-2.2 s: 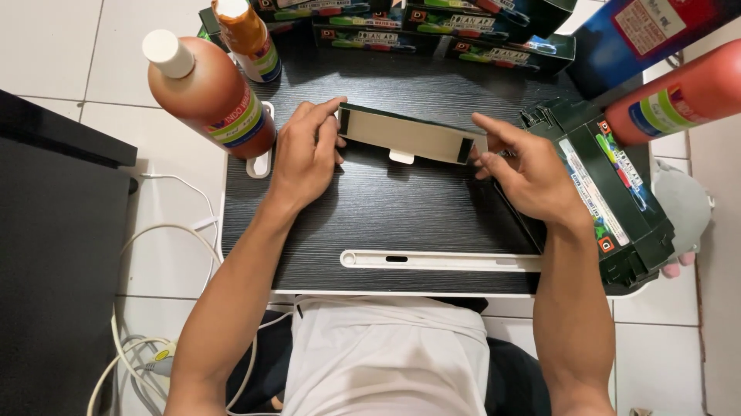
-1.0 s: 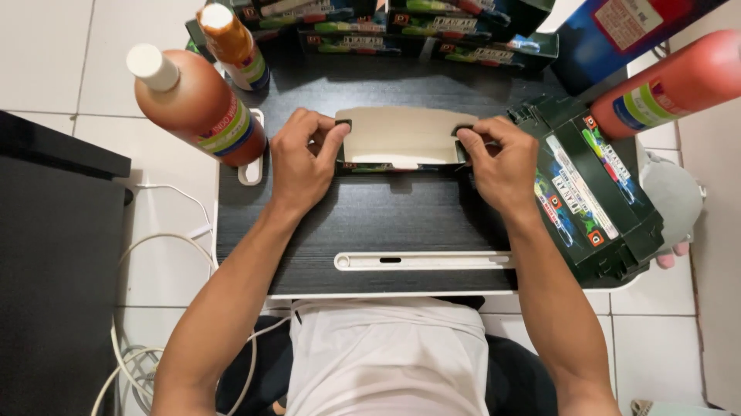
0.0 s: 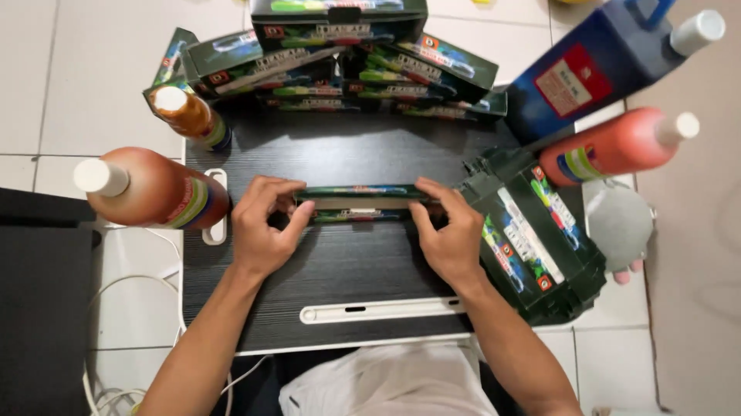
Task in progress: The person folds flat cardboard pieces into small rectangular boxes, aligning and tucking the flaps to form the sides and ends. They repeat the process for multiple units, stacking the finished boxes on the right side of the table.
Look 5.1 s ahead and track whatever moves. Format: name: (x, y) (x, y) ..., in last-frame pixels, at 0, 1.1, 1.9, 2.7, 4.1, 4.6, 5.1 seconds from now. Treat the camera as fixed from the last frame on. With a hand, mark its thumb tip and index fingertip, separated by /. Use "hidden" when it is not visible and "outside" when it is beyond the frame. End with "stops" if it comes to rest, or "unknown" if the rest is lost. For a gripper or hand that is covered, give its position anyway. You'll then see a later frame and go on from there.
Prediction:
folded dark green box: (361, 203) (364, 203) (365, 205) (365, 205) (38, 188) (169, 203) (178, 245)
left hand: (309, 197)/(302, 183) (311, 202)/(304, 187) (314, 226)/(307, 213) (314, 228)/(305, 213) (48, 260)/(19, 271) (180, 215)/(164, 216) (233, 346)/(214, 329)
right hand: (415, 198)/(416, 180) (408, 197)/(413, 184) (409, 221)/(405, 210) (407, 218)/(409, 209) (392, 230)/(394, 220) (384, 236)/(390, 228) (446, 256)/(461, 238)

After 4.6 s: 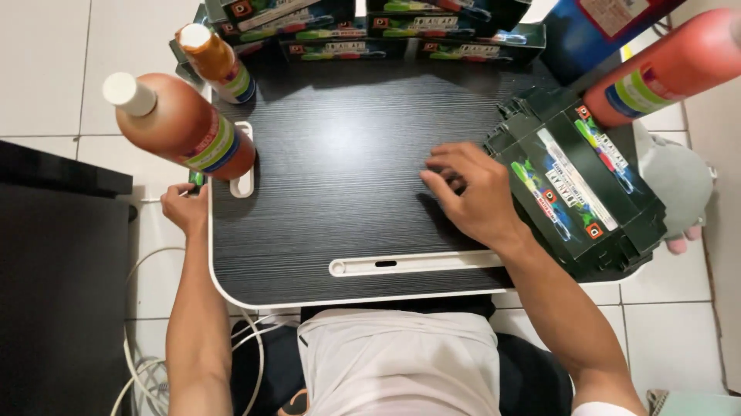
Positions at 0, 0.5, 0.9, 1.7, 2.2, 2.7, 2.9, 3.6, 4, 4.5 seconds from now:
flat cardboard box blank, white inside: (577, 185) (577, 185) (577, 185) (583, 167) (612, 140) (632, 86) (628, 96) (452, 97) (385, 110) (389, 119)
stack of flat dark green box blanks: (574, 190) (574, 190) (574, 190) (574, 190) (574, 190) (562, 192) (571, 191) (623, 188) (569, 180) (571, 187)
left hand: (207, 188)/(191, 187) (259, 277)/(239, 255) (408, 181)/(404, 175) (407, 184)/(405, 183) (409, 182)/(407, 179) (471, 235)/(497, 198) (494, 201)/(517, 183) (394, 118)/(377, 88) (341, 123)/(333, 105) (344, 129)/(336, 101)
right hand: (422, 169)/(428, 160) (493, 189)/(511, 165) (529, 210)/(555, 186) (541, 197)/(548, 201) (620, 178)/(618, 163) (719, 114)/(723, 109) (726, 120)/outside (558, 128)/(557, 124) (576, 197)/(637, 156) (584, 201)/(646, 159)

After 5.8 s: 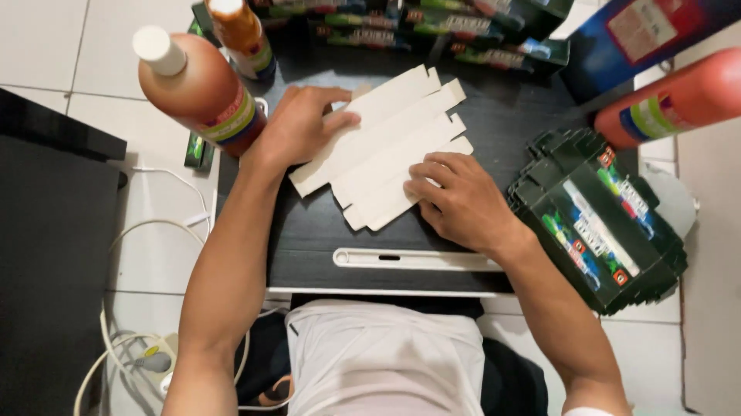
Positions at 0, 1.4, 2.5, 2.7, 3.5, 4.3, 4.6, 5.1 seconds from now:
flat cardboard box blank, white inside: (384, 146) (365, 149) (375, 148) stops
left hand: (353, 119)/(358, 100) (407, 190)/(404, 168) (402, 215)/(416, 162) (402, 215)/(415, 158) (402, 219)/(418, 158) (410, 206)/(419, 157) (408, 201)/(417, 156) (409, 200)/(417, 151)
right hand: (422, 198)/(411, 186) (419, 175)/(426, 149) (415, 164)/(441, 128) (419, 164)/(446, 130) (431, 133)/(453, 134) (443, 120)/(460, 128) (440, 119)/(459, 125) (436, 122)/(460, 138)

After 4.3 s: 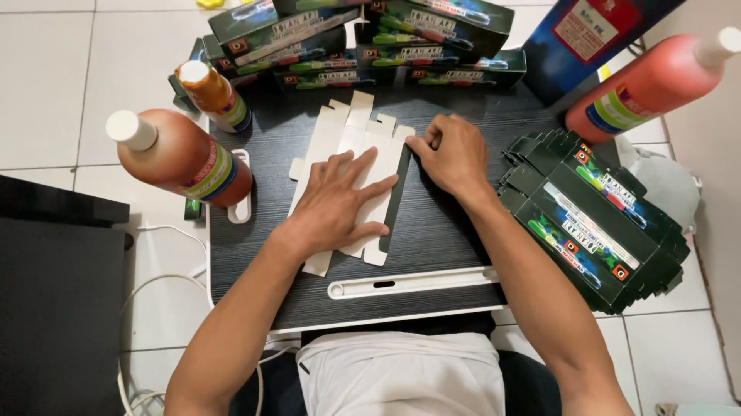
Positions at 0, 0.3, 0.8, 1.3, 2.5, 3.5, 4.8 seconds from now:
left hand: (390, 231)/(393, 182) (387, 226)/(392, 182) (389, 225)/(391, 177) (385, 229)/(389, 166) (385, 200)/(392, 180) (380, 232)/(381, 151) (375, 230)/(379, 152)
right hand: (414, 143)/(431, 148) (410, 143)/(429, 146) (407, 146)/(433, 158) (401, 166)/(426, 177) (380, 232)/(412, 240) (389, 216)/(425, 201) (402, 162)/(424, 156)

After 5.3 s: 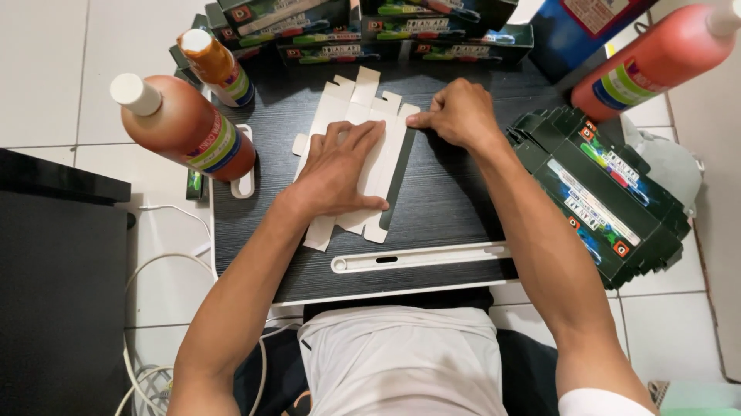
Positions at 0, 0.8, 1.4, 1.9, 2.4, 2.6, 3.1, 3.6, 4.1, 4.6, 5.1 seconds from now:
flat cardboard box blank, white inside: (360, 158) (362, 161) (361, 162) (359, 162) (359, 162) (358, 160) (359, 163) (374, 172) stops
left hand: (379, 207)/(382, 128) (384, 208)/(384, 129) (395, 204)/(398, 151) (395, 205)/(400, 155) (395, 210)/(401, 156) (402, 200)/(399, 155) (415, 191)/(394, 174) (398, 170)/(390, 162) (391, 179)/(388, 154) (396, 203)/(389, 145) (396, 214)/(388, 143)
right hand: (412, 124)/(432, 129) (410, 126)/(435, 130) (401, 165)/(431, 165) (395, 193)/(425, 194) (393, 212)/(422, 216) (387, 226)/(420, 227) (398, 243)/(426, 228) (405, 182)/(408, 149) (395, 182)/(395, 152) (410, 124)/(428, 130) (401, 134)/(428, 136)

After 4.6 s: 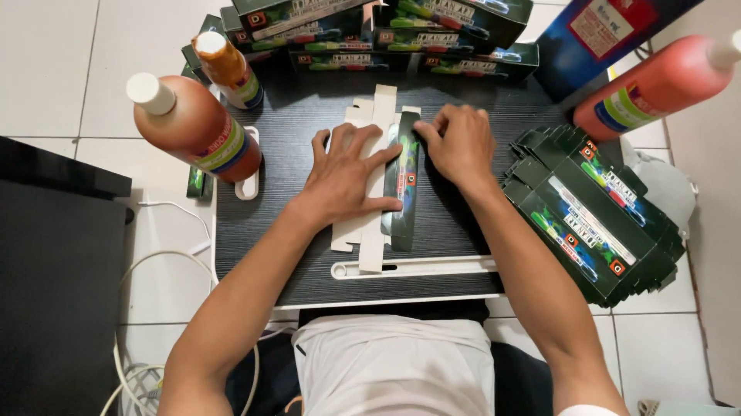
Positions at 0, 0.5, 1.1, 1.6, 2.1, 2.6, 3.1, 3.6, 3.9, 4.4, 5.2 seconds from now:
left hand: (403, 208)/(399, 150) (403, 219)/(398, 149) (402, 220)/(399, 147) (403, 222)/(399, 150) (402, 223)/(397, 150) (403, 224)/(401, 147) (400, 219)/(399, 146) stops
right hand: (419, 131)/(437, 138) (410, 140)/(437, 144) (410, 170)/(441, 175) (409, 194)/(440, 199) (406, 225)/(439, 230) (406, 243)/(440, 233) (404, 221)/(435, 197) (399, 188)/(433, 169) (401, 161)/(432, 150) (407, 136)/(432, 140) (408, 123)/(434, 139)

